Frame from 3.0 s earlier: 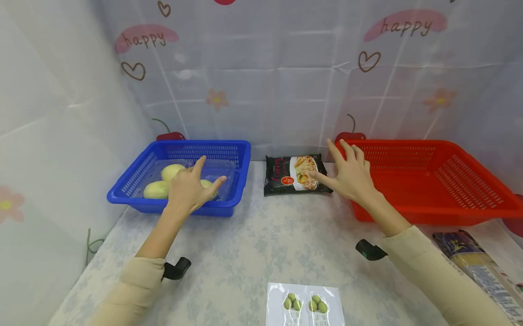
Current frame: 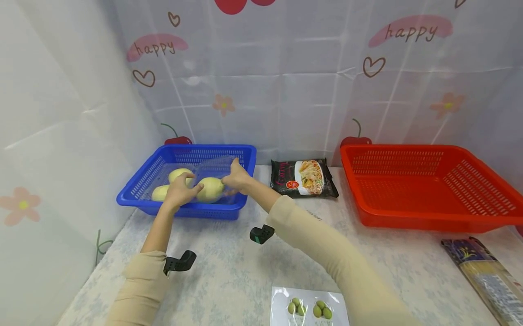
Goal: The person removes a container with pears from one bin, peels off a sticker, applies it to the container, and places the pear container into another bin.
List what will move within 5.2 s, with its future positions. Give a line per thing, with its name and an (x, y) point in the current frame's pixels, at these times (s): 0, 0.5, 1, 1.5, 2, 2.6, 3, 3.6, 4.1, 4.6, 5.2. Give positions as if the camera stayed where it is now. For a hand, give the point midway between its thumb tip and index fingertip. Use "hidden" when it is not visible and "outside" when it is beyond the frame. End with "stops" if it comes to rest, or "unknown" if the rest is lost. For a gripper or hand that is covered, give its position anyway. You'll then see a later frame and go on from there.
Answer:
clear plastic container with one pear: (212, 179) (209, 167) (210, 162) (221, 162) (241, 165) (267, 171) (282, 180) (295, 200) (297, 213) (298, 219) (297, 220)
left hand: (201, 181) (189, 170) (191, 166) (199, 168) (219, 171) (245, 176) (261, 183) (276, 202) (279, 209) (279, 213) (272, 219)
right hand: (233, 170) (233, 163) (233, 160) (245, 162) (267, 167) (294, 175) (311, 184) (324, 203) (324, 215) (324, 222) (334, 201)

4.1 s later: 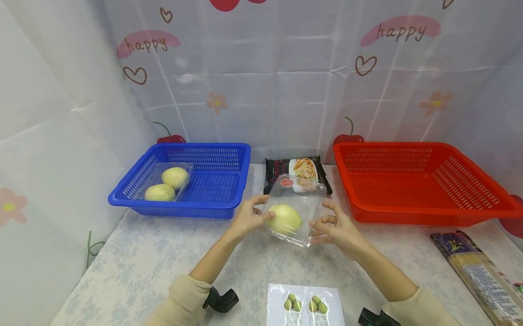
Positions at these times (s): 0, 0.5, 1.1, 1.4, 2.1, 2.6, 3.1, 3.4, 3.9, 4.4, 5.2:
left hand: (274, 207) (274, 210) (267, 217) (269, 218) (265, 209) (267, 208) (274, 213) (273, 214) (287, 240) (296, 280) (296, 288)
right hand: (319, 212) (318, 218) (328, 197) (320, 193) (326, 202) (329, 216) (327, 221) (327, 221) (329, 237) (317, 278) (311, 296)

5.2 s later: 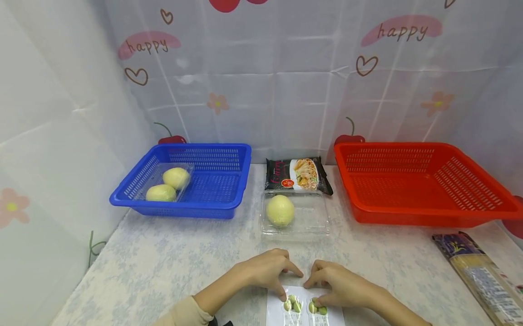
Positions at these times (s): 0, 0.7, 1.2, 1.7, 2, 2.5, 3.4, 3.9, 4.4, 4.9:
white sheet of pear stickers: (305, 308) (305, 308) (305, 308) (304, 308) (305, 307) (306, 304) (307, 292) stops
left hand: (296, 289) (291, 290) (284, 294) (284, 298) (284, 298) (287, 286) (296, 285) stops
right hand: (311, 297) (305, 309) (301, 310) (303, 305) (314, 298) (319, 287) (313, 262) (311, 271) (312, 272) (314, 266)

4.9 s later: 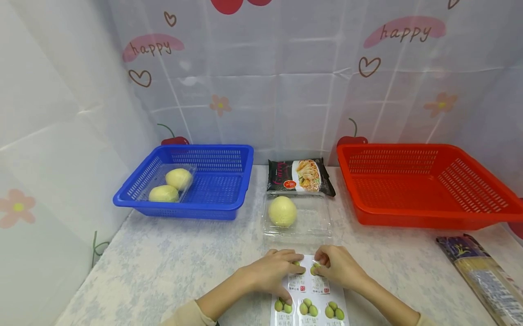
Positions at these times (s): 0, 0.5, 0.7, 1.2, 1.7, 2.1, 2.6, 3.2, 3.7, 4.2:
pear label sticker: (320, 278) (320, 278) (320, 278) (321, 280) (321, 280) (321, 281) (321, 284) (326, 286) (334, 287) (334, 252)
right hand: (317, 268) (319, 265) (319, 266) (319, 271) (323, 274) (327, 279) (332, 285) (336, 286) (343, 278) (340, 245)

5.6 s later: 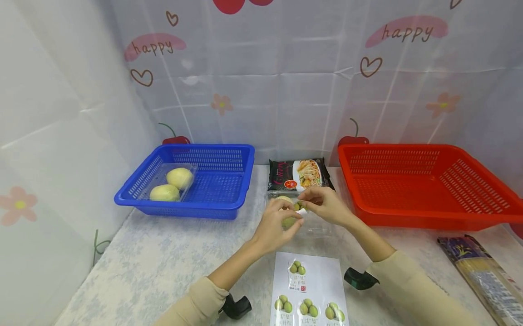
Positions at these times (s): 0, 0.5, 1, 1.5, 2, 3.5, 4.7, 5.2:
left hand: (305, 221) (307, 225) (309, 223) (309, 229) (310, 232) (308, 236) (298, 236) (294, 236)

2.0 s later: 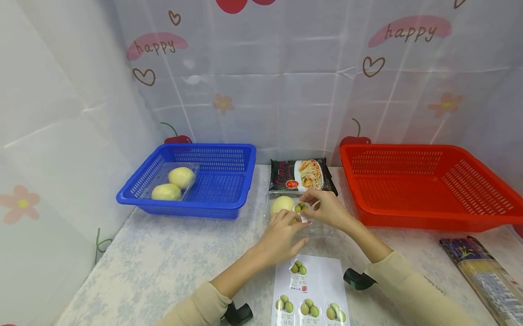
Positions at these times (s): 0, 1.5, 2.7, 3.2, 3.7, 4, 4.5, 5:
left hand: (311, 233) (310, 236) (299, 236) (295, 236) (297, 232) (296, 236) (296, 236) (301, 236)

